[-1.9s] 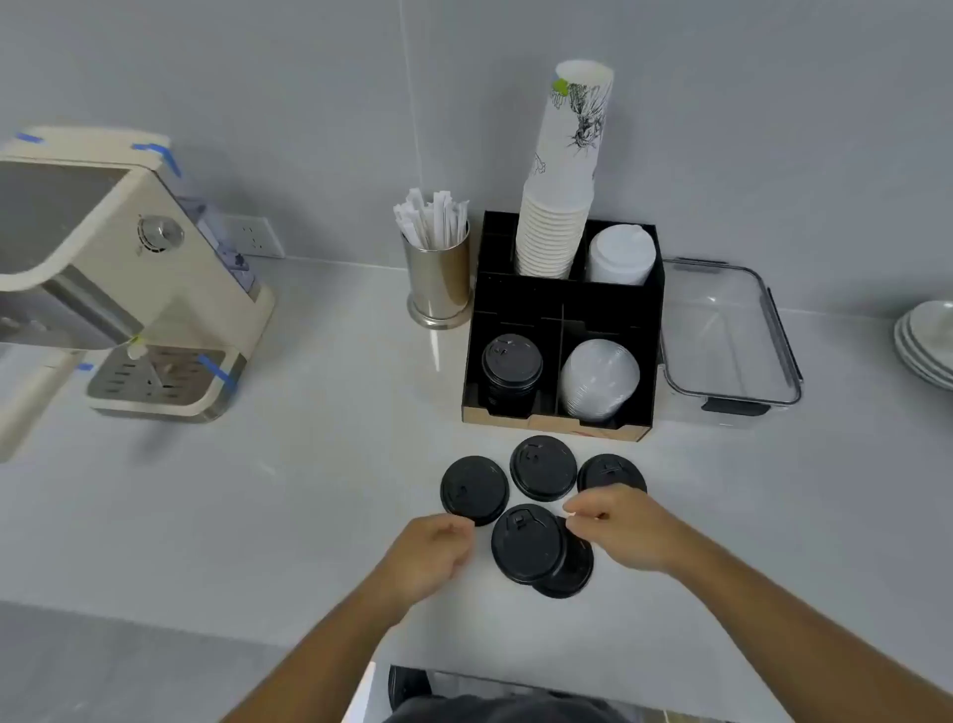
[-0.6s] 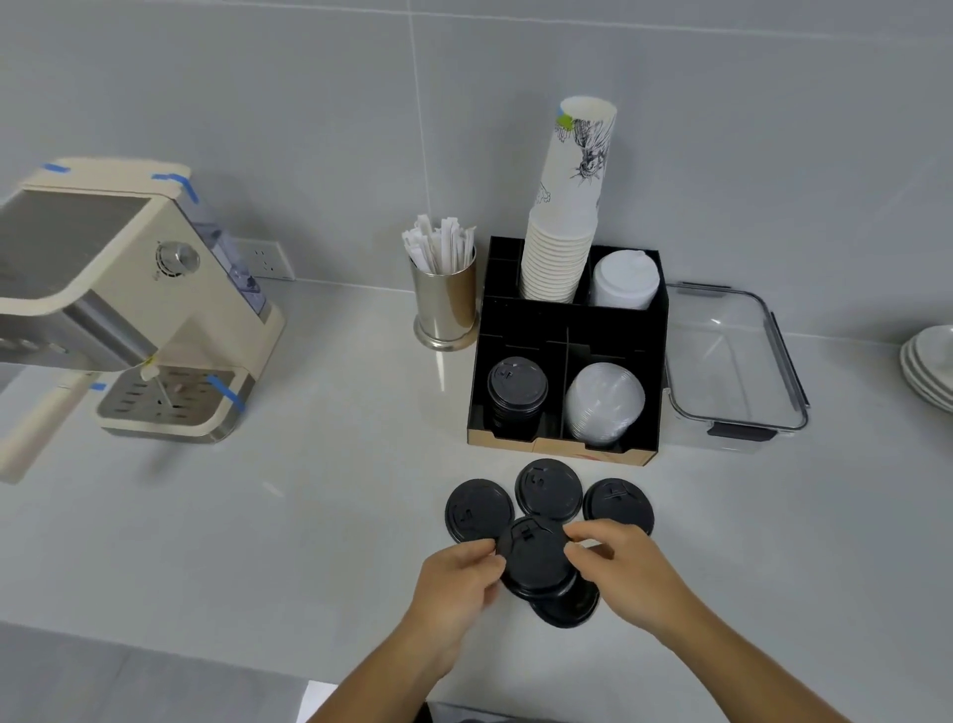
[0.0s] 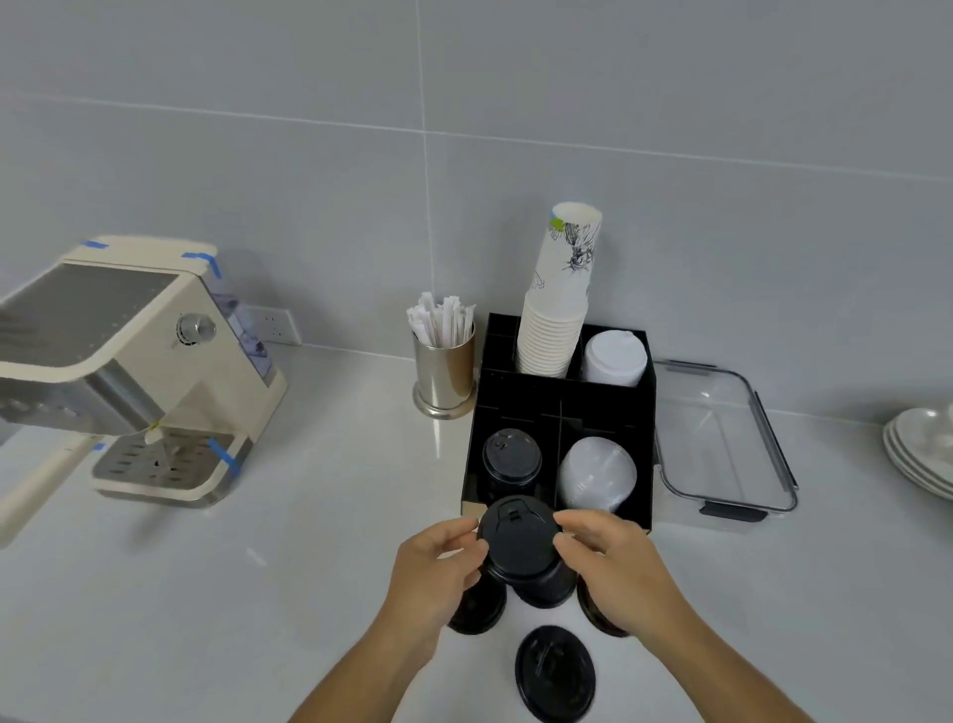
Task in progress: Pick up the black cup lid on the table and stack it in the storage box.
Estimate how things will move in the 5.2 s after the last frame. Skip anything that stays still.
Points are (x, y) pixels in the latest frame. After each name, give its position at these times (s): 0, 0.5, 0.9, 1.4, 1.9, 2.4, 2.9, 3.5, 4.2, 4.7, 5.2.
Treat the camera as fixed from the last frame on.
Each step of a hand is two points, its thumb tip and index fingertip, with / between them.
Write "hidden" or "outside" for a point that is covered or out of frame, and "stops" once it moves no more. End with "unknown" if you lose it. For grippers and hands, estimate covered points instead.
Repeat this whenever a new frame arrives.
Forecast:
black cup lid: (520, 538) (522, 476) (519, 457) (509, 445) (508, 447) (508, 446) (514, 451) stops
black cup lid: (555, 672) (555, 672) (555, 672) (555, 672) (555, 672) (555, 672) (555, 672) (555, 672) (547, 676) (544, 644) (532, 562)
left hand: (485, 549)/(484, 526) (501, 493)/(510, 465) (497, 475)/(519, 454) (495, 475)/(508, 454) (502, 474)/(515, 445) (501, 470)/(509, 461) (484, 524)/(489, 524) (504, 650)/(505, 660) (522, 675)/(556, 671) (518, 639)/(542, 636) (503, 560)/(522, 532)
right hand: (559, 540)/(548, 515) (547, 470)/(539, 454) (505, 476)/(523, 432) (498, 470)/(510, 430) (506, 475)/(515, 434) (515, 456)/(524, 450) (563, 500)/(559, 489) (595, 646)/(588, 634) (598, 681)/(586, 660) (594, 642)/(582, 621) (572, 564)/(553, 550)

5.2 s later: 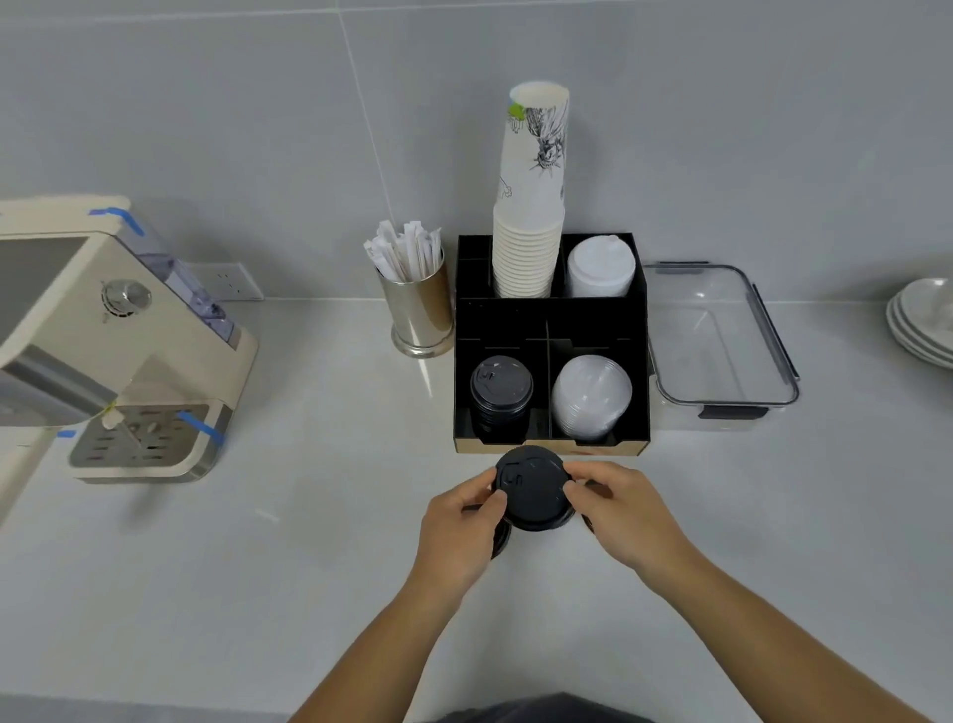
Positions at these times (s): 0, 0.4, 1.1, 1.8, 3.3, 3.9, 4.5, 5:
black cup lid: (533, 487) (515, 431) (504, 382) stops
black cup lid: (499, 538) (499, 538) (499, 538) (499, 538) (499, 538) (472, 520) (462, 474) (478, 397)
left hand: (500, 493)/(516, 464) (488, 434)/(483, 404) (482, 396)/(477, 369) (486, 413)/(483, 373) (425, 528)/(448, 518) (433, 532)/(464, 506) (423, 486)/(451, 453) (440, 406)/(456, 375)
right hand: (571, 488)/(551, 476) (537, 424)/(527, 409) (521, 385)/(523, 367) (519, 396)/(525, 370) (504, 520)/(497, 515) (499, 530)/(498, 516) (489, 488)/(480, 474) (511, 414)/(509, 382)

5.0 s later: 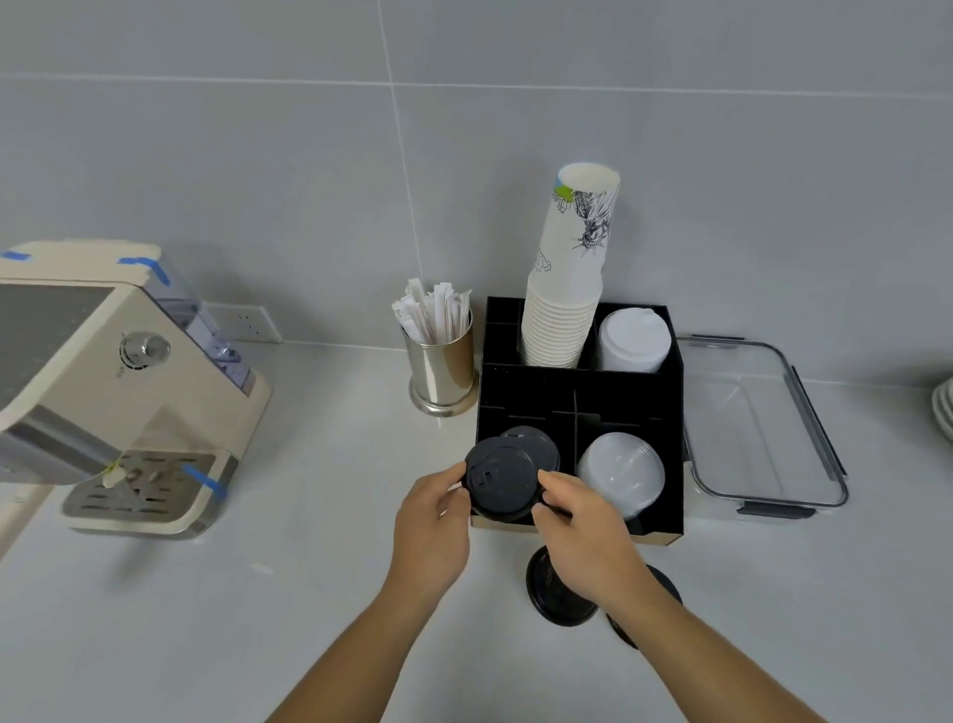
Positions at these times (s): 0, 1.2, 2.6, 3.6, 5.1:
black cup lid: (502, 477) (528, 453) (528, 456) (528, 456) hidden
black cup lid: (560, 587) (560, 587) (560, 587) (579, 581) (536, 444)
left hand: (461, 488)/(480, 454) (500, 459)/(499, 431) (522, 563)/(530, 561) (540, 596)/(558, 570) (510, 459)/(504, 432)
right hand: (537, 502)/(536, 463) (546, 490)/(558, 461) (605, 626)/(597, 595) (612, 616)/(592, 605) (557, 461)/(550, 441)

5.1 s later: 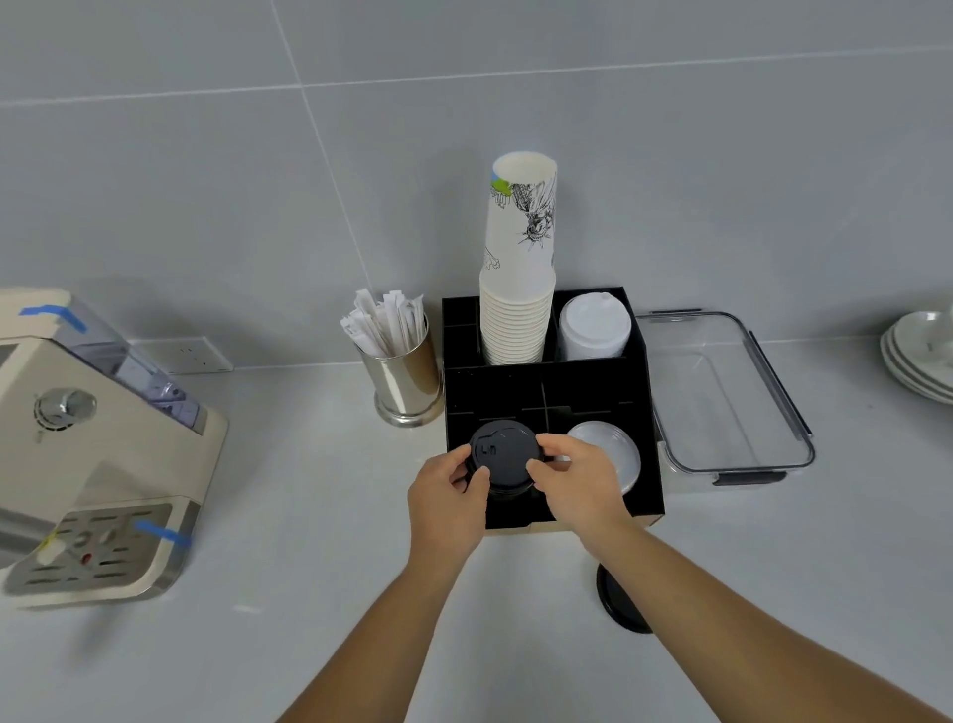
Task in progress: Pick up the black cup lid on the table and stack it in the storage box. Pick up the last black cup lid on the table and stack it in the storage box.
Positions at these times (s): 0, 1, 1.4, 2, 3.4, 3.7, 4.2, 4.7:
black cup lid: (505, 455) (506, 450) (560, 471) (560, 471) (560, 471) (560, 471) (560, 471) hidden
black cup lid: (624, 599) (624, 599) (624, 599) (624, 599) (656, 573) (630, 549) (546, 488) (504, 459)
left hand: (484, 467)/(475, 439) (487, 490)/(485, 443) (532, 541)/(517, 503) (572, 576)/(566, 563) (620, 578)/(620, 571) (595, 559)/(594, 549) (518, 500)/(506, 490) (488, 473)/(486, 455)
right hand: (532, 462)/(523, 442) (528, 472)/(514, 466) (617, 536)/(605, 546) (701, 574)/(685, 575) (678, 579)/(661, 557) (651, 550)/(640, 518) (547, 517)/(552, 448) (501, 486)/(508, 411)

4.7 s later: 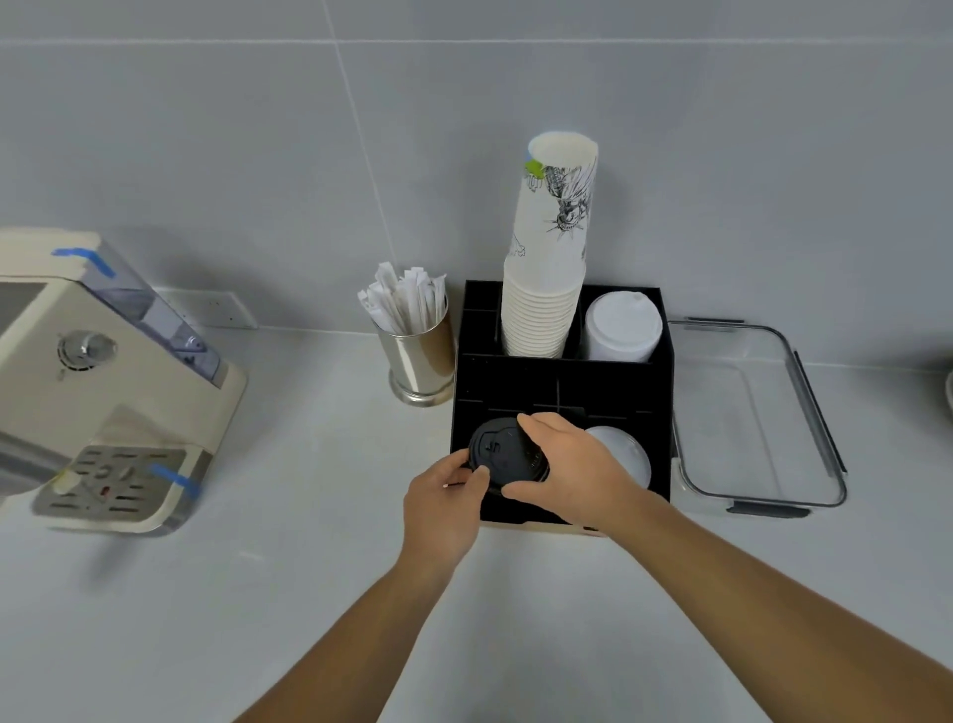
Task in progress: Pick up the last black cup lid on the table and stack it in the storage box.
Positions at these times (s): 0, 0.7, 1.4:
right hand: (499, 482)/(518, 405) (499, 481)/(505, 426) (498, 478)/(512, 411)

